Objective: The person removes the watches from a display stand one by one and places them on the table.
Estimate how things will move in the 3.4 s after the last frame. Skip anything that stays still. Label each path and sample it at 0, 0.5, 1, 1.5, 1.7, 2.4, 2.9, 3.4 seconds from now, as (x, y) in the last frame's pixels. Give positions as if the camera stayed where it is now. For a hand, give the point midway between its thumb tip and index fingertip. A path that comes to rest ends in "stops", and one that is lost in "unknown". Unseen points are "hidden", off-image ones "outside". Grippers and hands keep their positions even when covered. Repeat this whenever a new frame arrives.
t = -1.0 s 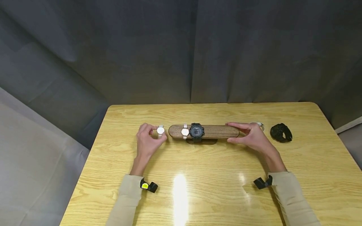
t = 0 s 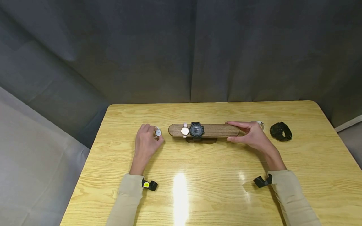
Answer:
left hand: (164, 133) (164, 132) (165, 133) (165, 132) (167, 128) (178, 126) (185, 130) (189, 132)

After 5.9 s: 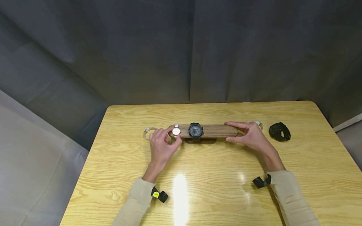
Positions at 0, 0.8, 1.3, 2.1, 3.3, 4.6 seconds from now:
rose-gold watch with pale pink strap: (176, 131) (169, 129) (159, 127) (142, 127) (137, 134) (133, 136)
left hand: (182, 131) (175, 129) (165, 127) (149, 127) (144, 135) (166, 126)

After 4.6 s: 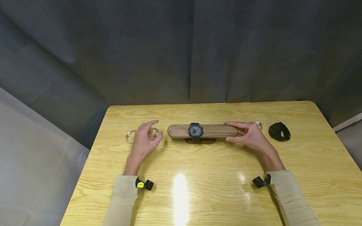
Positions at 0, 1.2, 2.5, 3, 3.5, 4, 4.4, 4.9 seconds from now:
black digital sports watch: (196, 131) (196, 131) (195, 130) (193, 130) (191, 131) (188, 130) (185, 130) (181, 130)
left hand: (166, 126) (196, 134) (201, 133) (198, 132) (196, 132) (194, 132) (191, 132) (187, 132)

